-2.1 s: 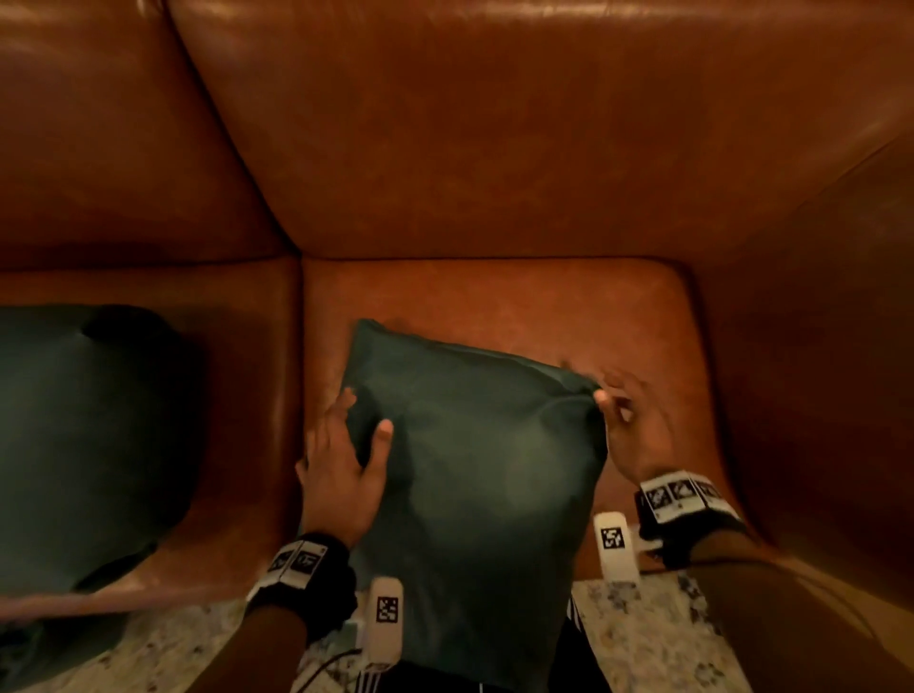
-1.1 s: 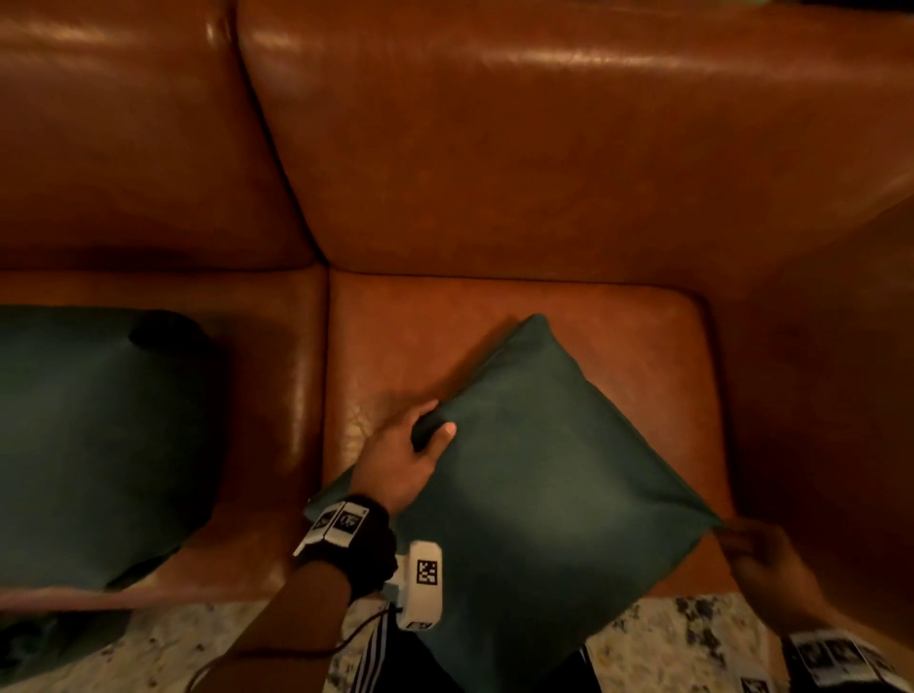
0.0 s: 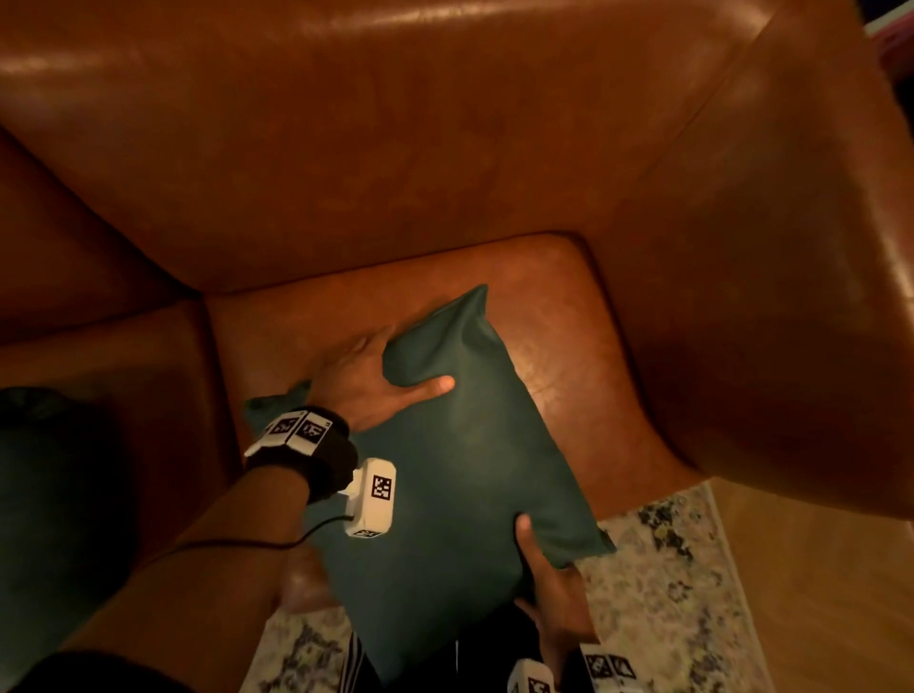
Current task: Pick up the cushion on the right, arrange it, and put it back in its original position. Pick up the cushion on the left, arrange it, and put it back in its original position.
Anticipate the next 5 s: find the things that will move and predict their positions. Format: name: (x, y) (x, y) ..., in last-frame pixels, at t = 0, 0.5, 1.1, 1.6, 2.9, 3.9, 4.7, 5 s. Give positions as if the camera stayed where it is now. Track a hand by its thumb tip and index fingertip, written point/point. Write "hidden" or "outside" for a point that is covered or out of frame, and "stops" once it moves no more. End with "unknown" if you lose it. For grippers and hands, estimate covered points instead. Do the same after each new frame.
dark green cushion: (440, 479) (474, 265) (486, 228) (470, 235) (458, 234) stops
dark green cushion: (54, 514) (54, 514) (54, 514) (54, 514) (54, 514) outside (26, 629) (36, 606)
left hand: (448, 379)/(399, 330) (372, 279)/(325, 257) (301, 128)/(274, 188) (277, 101)/(261, 204) (341, 382)/(351, 371) outside outside (75, 535)/outside
right hand: (520, 514)/(536, 504) (571, 271)/(608, 242) (693, 18)/(670, 101) (646, 69)/(658, 133) (580, 338)/(567, 343) outside (184, 605)/(263, 548) (157, 569)/(161, 498)

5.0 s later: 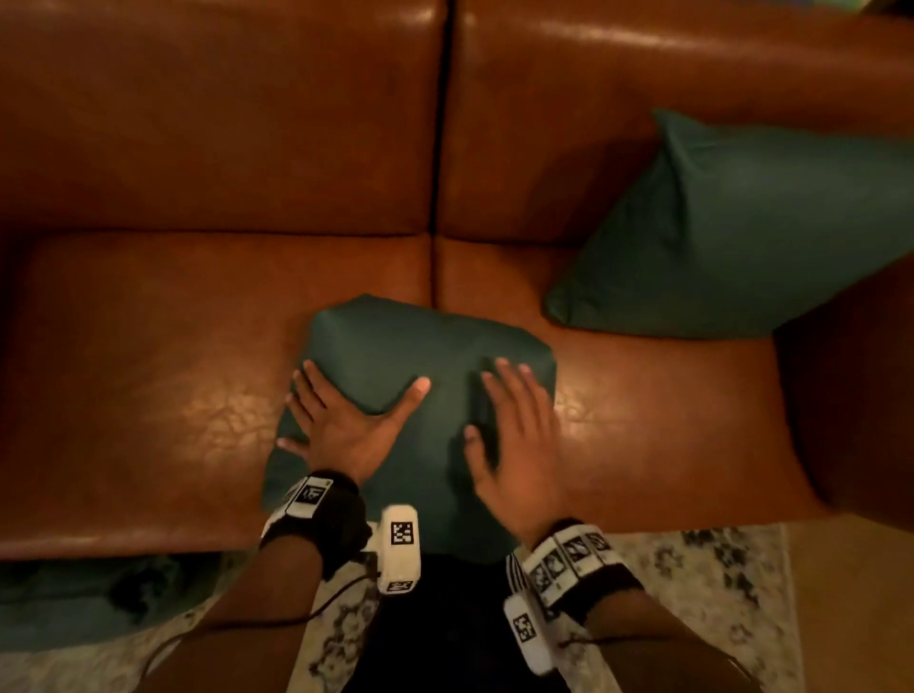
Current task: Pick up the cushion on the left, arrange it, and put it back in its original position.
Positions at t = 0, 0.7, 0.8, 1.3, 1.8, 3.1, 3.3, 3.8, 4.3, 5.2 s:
dark green cushion: (417, 421) (455, 366) (448, 362) (408, 352) (432, 358) (442, 366) (441, 369) (439, 366) (419, 365) (403, 369)
left hand: (422, 382)/(307, 365) (418, 370)/(319, 357) (417, 372)/(319, 358) (404, 368)/(317, 356) (410, 368)/(320, 357) (408, 365)/(320, 355) (409, 365)/(321, 356) (411, 363)/(322, 354) (378, 338)/(303, 311) (382, 341)/(302, 312)
right hand: (473, 428)/(490, 372) (463, 382)/(500, 349) (457, 385)/(497, 355) (448, 371)/(487, 351) (455, 368)/(500, 340) (532, 340)/(544, 334) (535, 340)/(549, 335) (549, 315)/(554, 336) (520, 363)/(542, 375) (548, 373)/(562, 375)

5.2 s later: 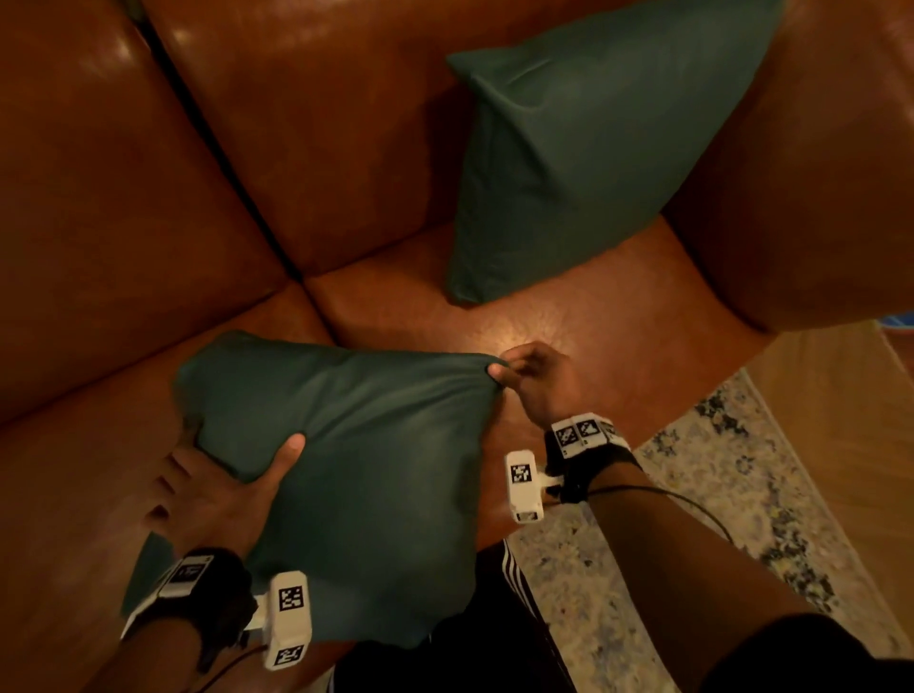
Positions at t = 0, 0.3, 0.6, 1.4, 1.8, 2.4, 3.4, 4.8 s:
dark green cushion: (331, 489) (329, 489) (328, 490) (338, 490) (349, 507) (350, 531) (351, 518) (345, 518)
left hand: (301, 438)/(196, 450) (298, 438)/(181, 441) (294, 441)/(178, 433) (309, 441)/(202, 429) (372, 460)/(295, 389) (354, 479)/(283, 447) (347, 459)/(287, 431) (337, 461)/(279, 432)
right hand: (488, 366)/(501, 360) (494, 351)/(502, 363) (489, 392)/(471, 368) (500, 347)/(487, 367) (430, 412)/(460, 417) (429, 494)/(453, 475) (374, 391)/(400, 364) (412, 347)/(435, 344)

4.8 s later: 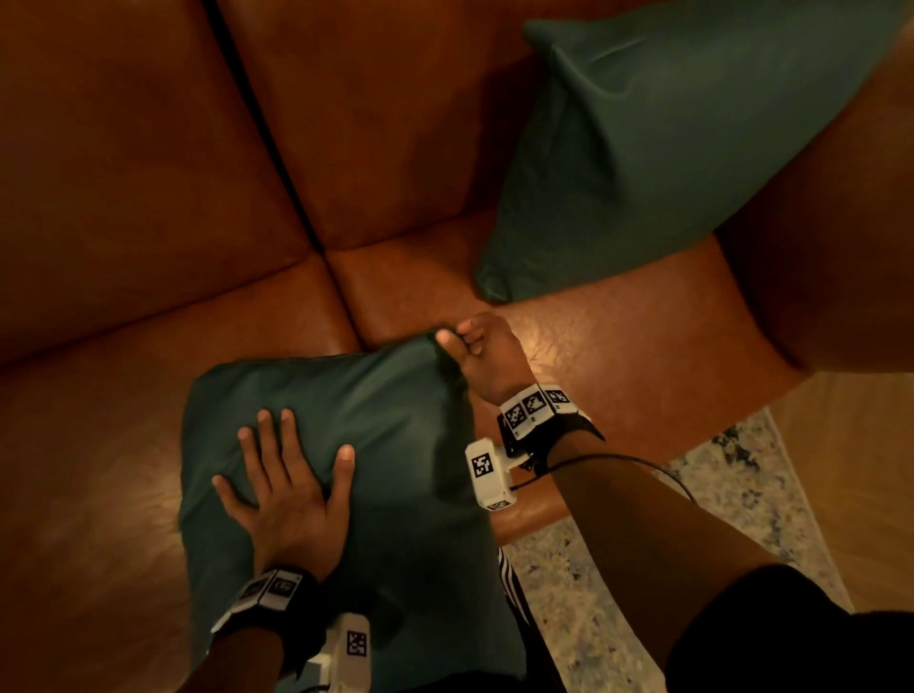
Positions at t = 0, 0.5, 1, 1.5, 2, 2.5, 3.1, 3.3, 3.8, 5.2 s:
dark green cushion: (343, 514) (344, 516) (345, 516) (354, 528) (326, 509) (310, 522) (317, 521) stops
left hand: (342, 453)/(284, 414) (338, 455)/(281, 416) (338, 455)/(279, 415) (375, 455)/(241, 415) (380, 439)/(318, 389) (323, 470)/(265, 421) (333, 470)/(275, 422) (332, 470)/(273, 422) (329, 471)/(271, 425) (328, 478)/(272, 429)
right hand: (434, 341)/(458, 341) (490, 354)/(465, 322) (456, 314)/(448, 303) (506, 423)/(509, 416) (464, 476)/(473, 470) (376, 448)/(405, 388) (456, 368)/(456, 365) (455, 370)/(457, 372) (454, 377)/(459, 374) (450, 382)/(490, 366)

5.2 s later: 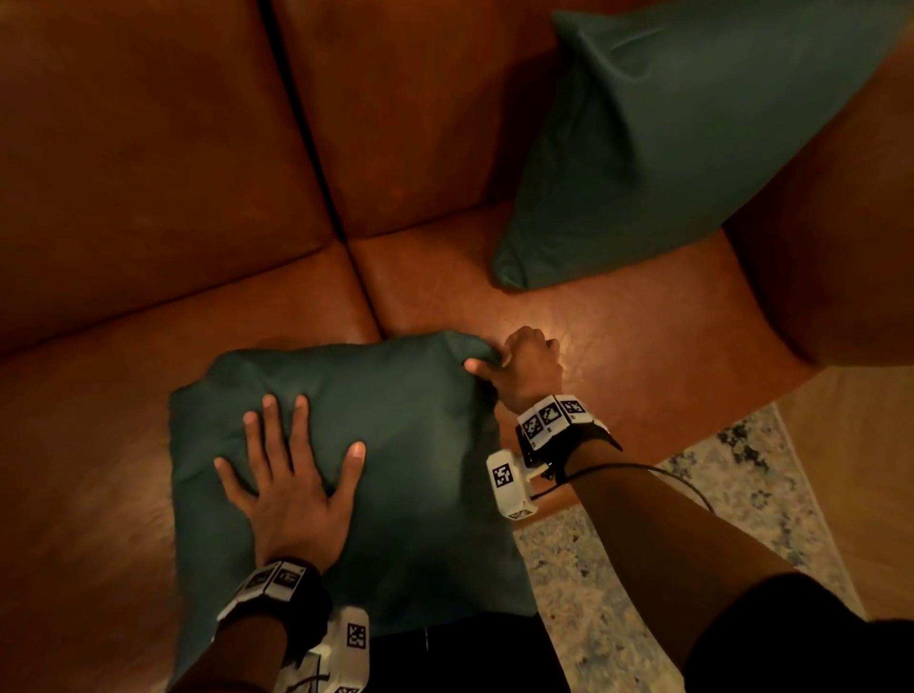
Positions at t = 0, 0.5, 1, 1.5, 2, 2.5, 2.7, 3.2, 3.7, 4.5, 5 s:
dark green cushion: (346, 493) (343, 490) (345, 486) (345, 491) (344, 490) (345, 488) (341, 488) (345, 486) (348, 493) (297, 501) (299, 529)
left hand: (353, 447)/(299, 401) (349, 448)/(295, 402) (354, 442)/(300, 397) (352, 446)/(297, 402) (349, 446)/(295, 403) (349, 443)/(296, 400) (351, 444)/(298, 401) (350, 444)/(297, 401) (363, 445)/(310, 394) (292, 468)/(222, 437) (285, 443)/(238, 408)
right hand: (468, 363)/(507, 350) (465, 357)/(498, 344) (491, 336)/(491, 332) (472, 362)/(487, 356) (496, 345)/(480, 352) (495, 325)/(502, 327) (496, 367)/(483, 347) (497, 365)/(484, 336) (493, 363)/(489, 354) (380, 472)/(395, 429) (349, 460)/(359, 398)

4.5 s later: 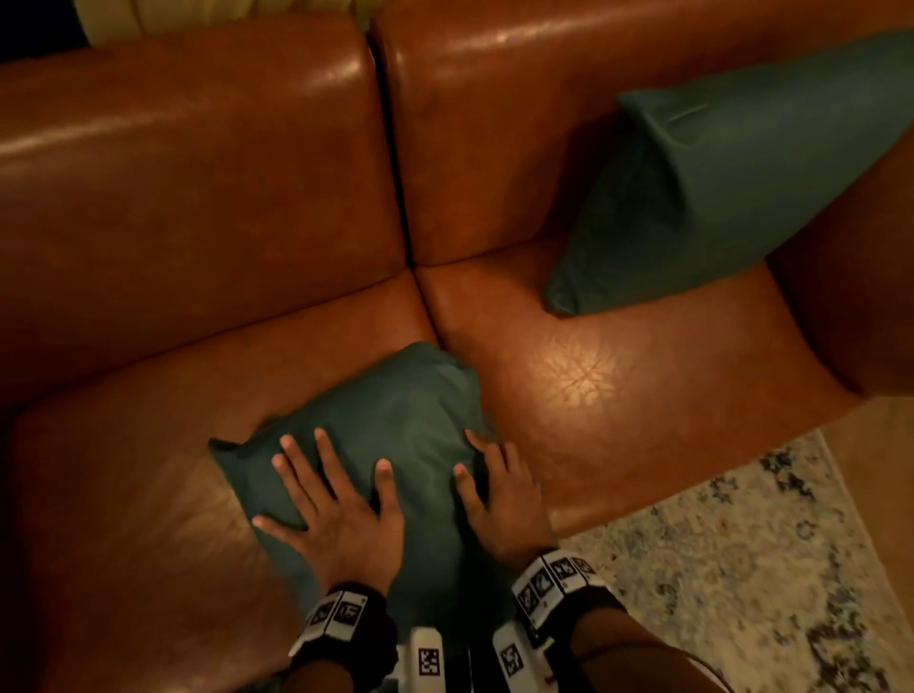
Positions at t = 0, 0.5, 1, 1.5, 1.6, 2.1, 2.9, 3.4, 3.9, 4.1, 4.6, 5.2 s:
dark green cushion: (386, 493) (383, 519) (393, 516) (388, 521) (390, 524) (395, 528) (395, 530) (387, 531) stops
left hand: (383, 464)/(324, 435) (372, 444)/(332, 412) (380, 447)/(337, 415) (379, 448)/(336, 416) (381, 449)/(336, 417) (385, 456)/(338, 424) (382, 460)/(338, 427) (367, 465)/(327, 431) (350, 470)/(317, 436) stops
right hand: (456, 471)/(465, 436) (426, 461)/(433, 407) (446, 365)/(461, 365) (461, 387)/(461, 373) (464, 391)/(466, 373) (467, 387)/(494, 373) (473, 368)/(471, 353) (484, 383)/(464, 362) (464, 387)/(487, 384) (478, 381)/(473, 355) (461, 384)/(461, 371) (470, 373)/(457, 343)

